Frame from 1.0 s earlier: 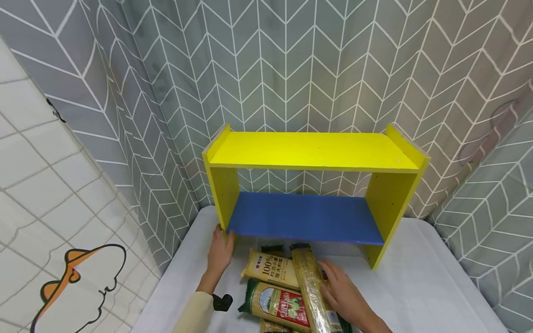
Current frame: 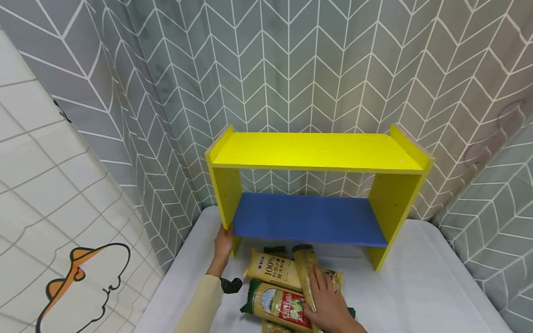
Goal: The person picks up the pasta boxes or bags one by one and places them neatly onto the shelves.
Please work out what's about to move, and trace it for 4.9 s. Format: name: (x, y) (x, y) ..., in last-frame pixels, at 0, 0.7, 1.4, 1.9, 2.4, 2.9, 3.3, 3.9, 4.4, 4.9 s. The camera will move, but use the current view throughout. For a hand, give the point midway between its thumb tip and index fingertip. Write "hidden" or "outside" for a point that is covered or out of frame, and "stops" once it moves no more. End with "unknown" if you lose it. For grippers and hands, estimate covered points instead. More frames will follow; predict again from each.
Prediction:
clear spaghetti pack with dark ends: (316, 290) (318, 285) (320, 280) (337, 248) (355, 233) (359, 234) (362, 233) (365, 227) (369, 223) (368, 223)
right hand: (303, 289) (308, 289) (309, 290) (325, 252) (345, 234) (351, 233) (349, 239) (353, 226) (358, 221) (346, 238)

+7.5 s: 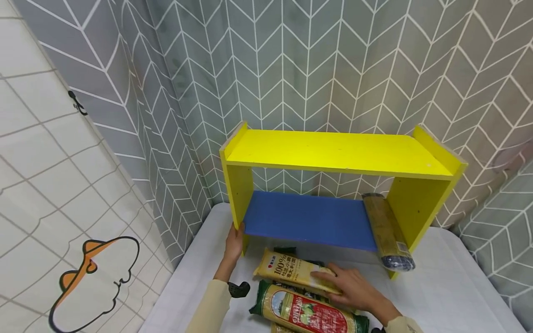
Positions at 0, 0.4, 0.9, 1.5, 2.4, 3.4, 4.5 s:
yellow 100% pasta bag: (303, 274) (301, 273) (303, 250) (317, 229) (327, 231) (331, 230) (358, 231)
right hand: (317, 286) (319, 287) (328, 271) (334, 255) (336, 247) (331, 256) (349, 245)

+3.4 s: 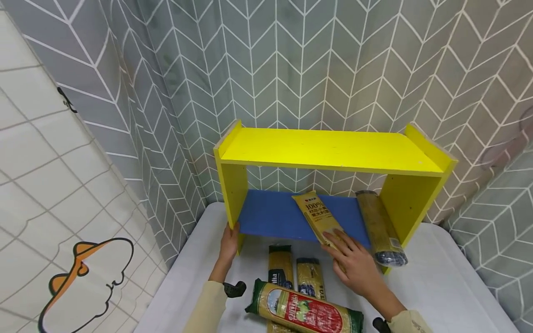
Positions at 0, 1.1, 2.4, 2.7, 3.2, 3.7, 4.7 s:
yellow 100% pasta bag: (326, 228) (352, 228) (354, 233) stops
green and red pasta bag: (304, 311) (304, 311) (300, 306) (298, 306) (299, 305) (297, 302) (313, 254)
right hand: (326, 253) (343, 242) (311, 311) (306, 321) (305, 318) (306, 316) (317, 273)

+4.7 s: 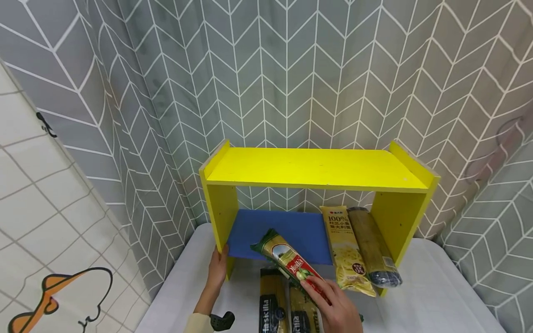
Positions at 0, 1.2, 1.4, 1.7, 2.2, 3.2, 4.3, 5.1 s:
green and red pasta bag: (304, 274) (304, 263) (301, 258) (296, 255) (297, 248) (316, 245) stops
right hand: (309, 295) (296, 275) (292, 270) (285, 265) (284, 259) (303, 246) (290, 275) (286, 318)

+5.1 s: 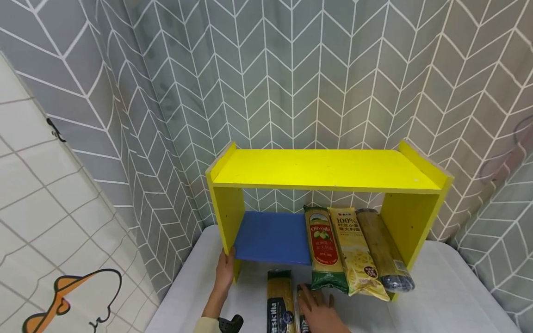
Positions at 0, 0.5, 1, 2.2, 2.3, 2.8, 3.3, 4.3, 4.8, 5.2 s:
La Sicilia spaghetti pack with dark blue label: (310, 323) (311, 323) (322, 315) (326, 311) (326, 311) (322, 308) (306, 309) (298, 284) (301, 268) (301, 265)
right hand: (294, 322) (297, 318) (305, 311) (309, 308) (309, 306) (304, 305) (279, 319) (275, 271) (283, 247) (290, 243)

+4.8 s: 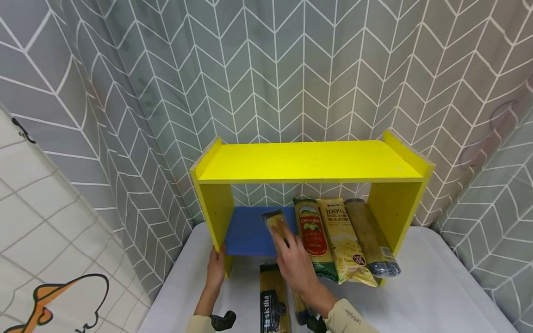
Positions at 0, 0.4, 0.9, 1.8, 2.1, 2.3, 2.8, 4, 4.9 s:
La Sicilia spaghetti pack with dark blue label: (291, 261) (292, 258) (291, 262) (289, 263) (289, 260) (288, 258) (288, 247) (287, 241) (287, 240)
right hand: (273, 242) (281, 237) (279, 239) (277, 246) (276, 245) (277, 242) (276, 233) (276, 226) (250, 275)

